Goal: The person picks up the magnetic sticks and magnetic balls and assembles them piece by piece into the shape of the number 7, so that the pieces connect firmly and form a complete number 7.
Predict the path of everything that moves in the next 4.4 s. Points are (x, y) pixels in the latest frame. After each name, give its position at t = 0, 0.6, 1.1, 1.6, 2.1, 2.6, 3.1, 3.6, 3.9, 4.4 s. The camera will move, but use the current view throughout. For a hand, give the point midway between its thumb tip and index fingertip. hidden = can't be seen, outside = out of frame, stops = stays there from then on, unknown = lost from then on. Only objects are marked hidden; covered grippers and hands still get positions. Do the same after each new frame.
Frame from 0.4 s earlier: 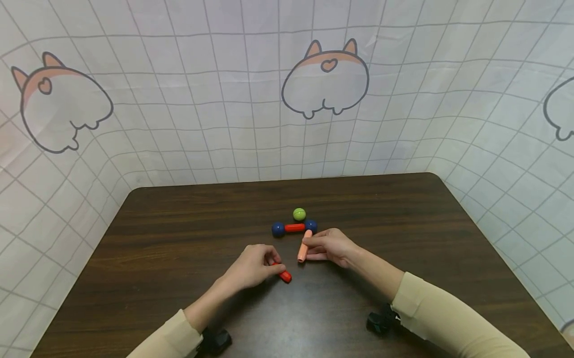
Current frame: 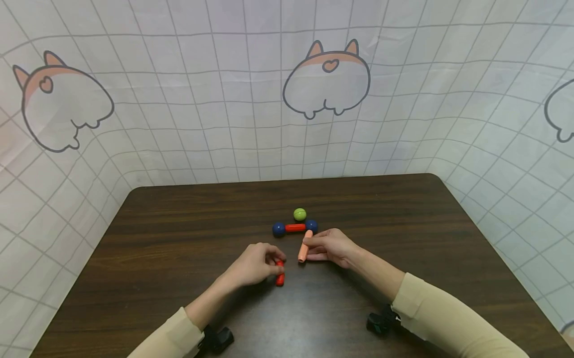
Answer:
red magnetic stick: (281, 272) (278, 271) (279, 271) (284, 272) (291, 273) (296, 271) stops
left hand: (284, 262) (284, 260) (284, 267) (288, 265) (294, 265) (298, 263) (294, 258) (294, 241) (295, 227) (293, 216)

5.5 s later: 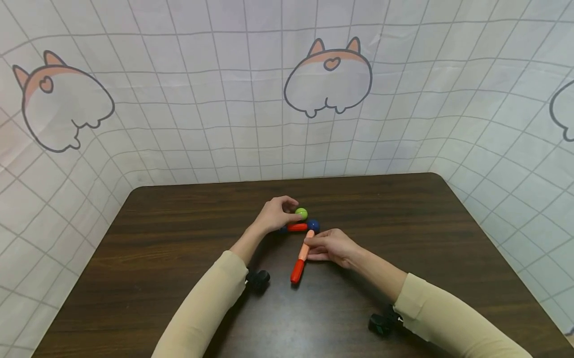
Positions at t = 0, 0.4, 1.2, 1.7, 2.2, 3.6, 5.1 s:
green magnetic ball: (301, 214) (302, 214) (293, 210) (285, 210) (277, 213) (274, 248) (286, 287)
left hand: (299, 209) (303, 210) (295, 208) (287, 208) (279, 211) (277, 246) (289, 284)

